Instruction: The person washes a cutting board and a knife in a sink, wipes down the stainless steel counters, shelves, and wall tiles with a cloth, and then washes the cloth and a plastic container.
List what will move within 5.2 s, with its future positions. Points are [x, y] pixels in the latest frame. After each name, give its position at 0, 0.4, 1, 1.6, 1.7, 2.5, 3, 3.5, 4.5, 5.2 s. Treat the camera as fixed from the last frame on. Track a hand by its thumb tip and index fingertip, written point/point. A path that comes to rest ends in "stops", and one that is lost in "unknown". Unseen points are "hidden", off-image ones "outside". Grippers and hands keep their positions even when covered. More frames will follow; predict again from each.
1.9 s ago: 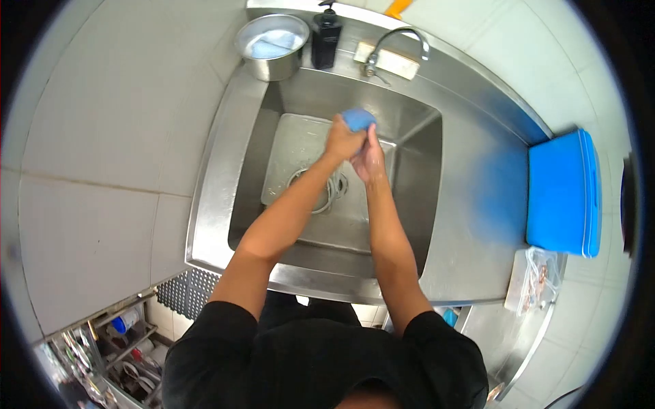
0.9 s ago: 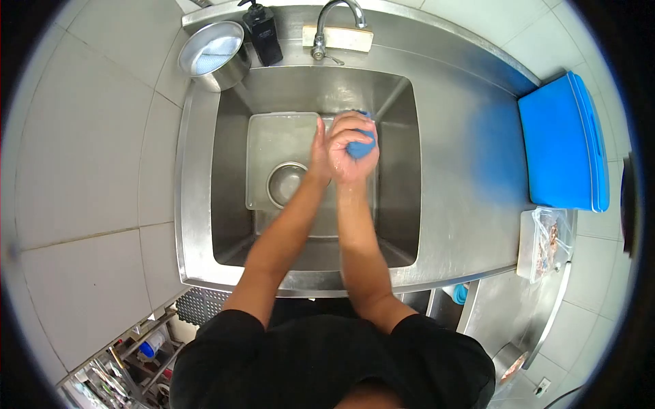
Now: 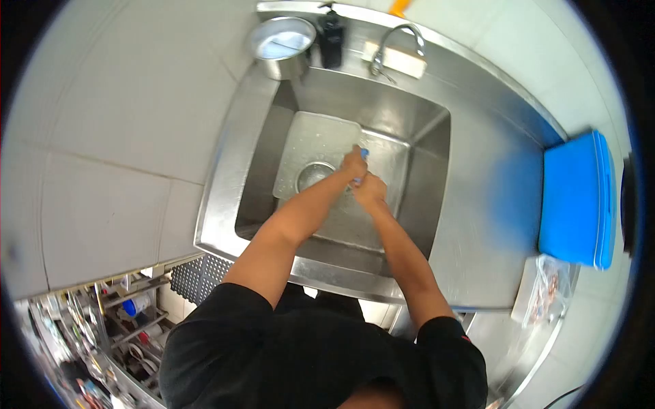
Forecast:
blue cloth: [361, 162] [327, 144] [101, 237] [142, 213] [53, 239] [127, 197] [136, 204] [138, 227] [215, 66] [309, 242]
left hand: [359, 155]/[355, 150] [275, 181]/[267, 167] [234, 326]/[234, 318] [238, 360]/[238, 351] [234, 351]/[235, 342] [221, 331]/[222, 321] [221, 323]/[222, 315] [226, 327]/[227, 321] [240, 337]/[241, 334] [246, 298]/[251, 292]
right hand: [355, 183]/[361, 179] [327, 131]/[326, 126] [100, 256]/[98, 231] [128, 226]/[134, 206] [57, 269]/[51, 242] [124, 233]/[122, 229] [135, 238]/[142, 244] [136, 248]/[142, 252] [211, 59]/[217, 54] [311, 251]/[315, 244]

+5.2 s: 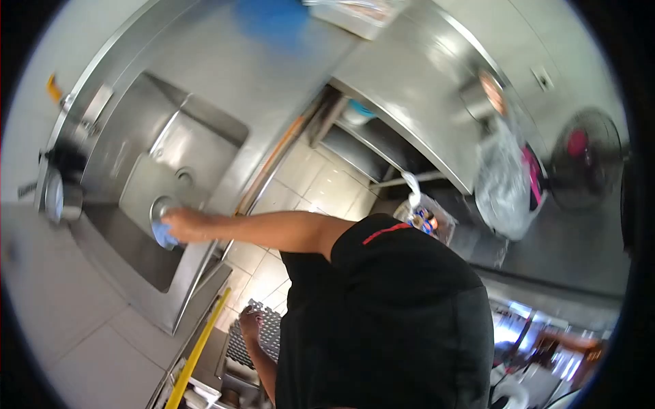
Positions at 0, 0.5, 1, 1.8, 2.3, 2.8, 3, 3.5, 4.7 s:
blue cloth: [165, 232] [394, 81] [403, 92] [467, 136] [423, 60] [403, 26] [438, 51] [482, 103] [472, 213]
steel pot of raw meat: [483, 96] [483, 96] [483, 96] [466, 85] [391, 72] [395, 66] stops
left hand: [253, 313]/[252, 306] [293, 301]/[292, 291] [380, 120]/[383, 114] [465, 72]/[460, 69] [379, 58]/[379, 54] [388, 54]/[385, 50] [386, 54]/[382, 51] [388, 56]/[385, 53] [387, 55]/[378, 54]
right hand: [172, 234]/[172, 227] [383, 62]/[385, 65] [404, 107]/[404, 96] [463, 148]/[467, 139] [414, 56]/[414, 47] [402, 20]/[403, 19] [439, 49]/[443, 49] [483, 97]/[487, 104] [475, 216]/[480, 214]

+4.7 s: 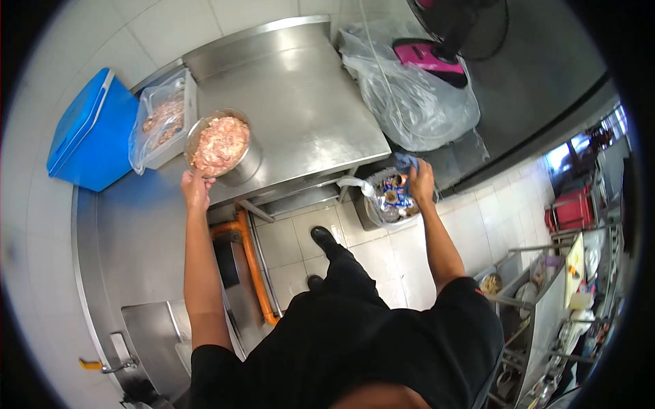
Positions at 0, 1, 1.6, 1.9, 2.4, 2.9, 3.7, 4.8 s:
blue cloth: [407, 167] [240, 105] [249, 69] [214, 85] [321, 55] [302, 16] [295, 22] [223, 75]
steel pot of raw meat: [222, 147] [210, 158] [211, 164] [213, 169] [211, 166] stops
left hand: [202, 165]/[198, 172] [191, 185]/[187, 185] stops
right hand: [412, 166]/[416, 159] [217, 111]/[219, 102] [238, 71]/[243, 67] [214, 81]/[214, 79] [326, 50]/[332, 48] [296, 18]/[305, 15] [301, 27]/[301, 15] [211, 83]/[210, 76]

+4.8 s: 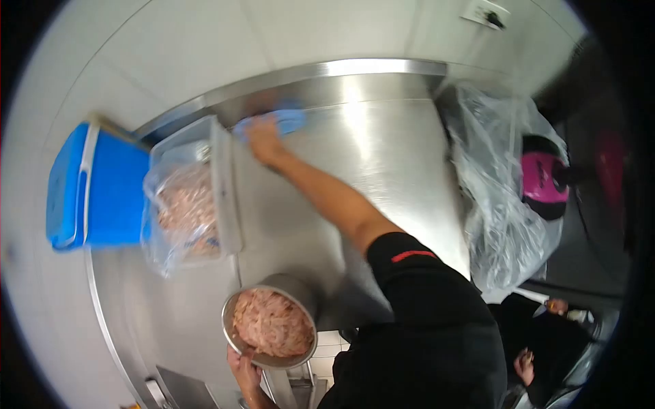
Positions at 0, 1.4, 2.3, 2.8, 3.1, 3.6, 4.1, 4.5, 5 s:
blue cloth: [270, 124] [227, 115] [411, 109] [415, 135] [425, 189] [405, 245] [383, 365] [429, 377] outside
steel pot of raw meat: [271, 323] [271, 324] [332, 260] [337, 208] [333, 187] [367, 134] stops
left hand: [250, 349]/[242, 337] [250, 350]/[242, 337] [307, 294]/[297, 290] [307, 234]/[299, 232] [303, 208]/[298, 210] [366, 178]/[365, 180] [337, 373]/[334, 376] [354, 383]/[351, 382] [383, 391]/[384, 377]
right hand: [252, 137]/[251, 124] [216, 121]/[216, 111] [430, 108]/[435, 104] [424, 139]/[427, 137] [422, 205]/[423, 202] [400, 266]/[401, 259] [401, 366]/[403, 358] [425, 382]/[426, 378] outside

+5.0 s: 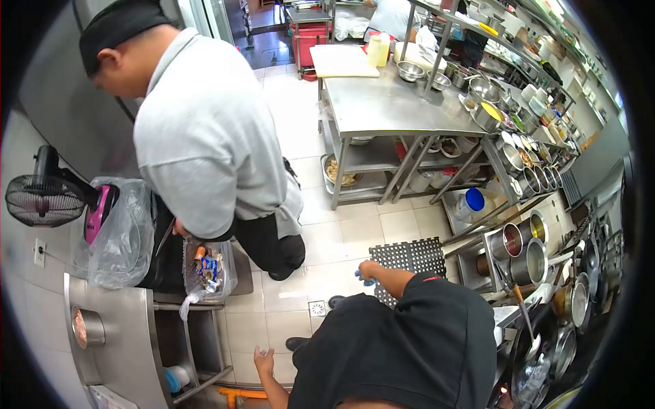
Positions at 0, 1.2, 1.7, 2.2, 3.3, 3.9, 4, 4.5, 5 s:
blue cloth: [364, 276] [410, 284] [401, 278] [399, 281] [401, 278] [404, 279] [402, 278] [373, 280] [337, 282]
left hand: [272, 350]/[259, 347] [304, 317]/[286, 310] [298, 326]/[279, 320] [303, 328]/[285, 324] [291, 327]/[294, 322] [296, 326]/[299, 333] [298, 328]/[298, 333] [299, 334]/[277, 340] outside
right hand: [367, 279]/[363, 276] [410, 282]/[410, 280] [403, 278]/[403, 277] [405, 280]/[402, 279] [404, 276]/[401, 277] [404, 280]/[406, 278] [403, 278]/[404, 277] [398, 274]/[400, 268] [329, 283]/[332, 284]

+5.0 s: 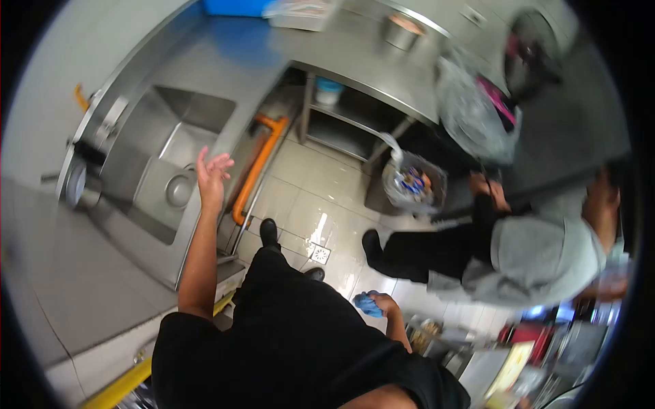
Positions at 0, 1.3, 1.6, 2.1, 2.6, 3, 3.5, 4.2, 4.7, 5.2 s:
blue cloth: [366, 304] [188, 116] [183, 105] [143, 114] [130, 119] [132, 98] [137, 122] [144, 124] [156, 135] [166, 129]
left hand: [222, 161]/[213, 148] [120, 116]/[128, 121] [105, 113]/[111, 111] [115, 106]/[121, 116] [109, 96]/[118, 99] [141, 105]/[138, 106] [134, 112]/[129, 110] [131, 125]/[135, 120] [149, 122]/[155, 129] [112, 112]/[105, 114]
right hand: [369, 297]/[365, 298] [175, 110]/[179, 113] [175, 106]/[183, 109] [127, 104]/[130, 109] [124, 107]/[128, 103] [121, 73]/[121, 78] [137, 117]/[132, 114] [152, 114]/[155, 126] [146, 118]/[144, 134] [160, 128]/[162, 128]

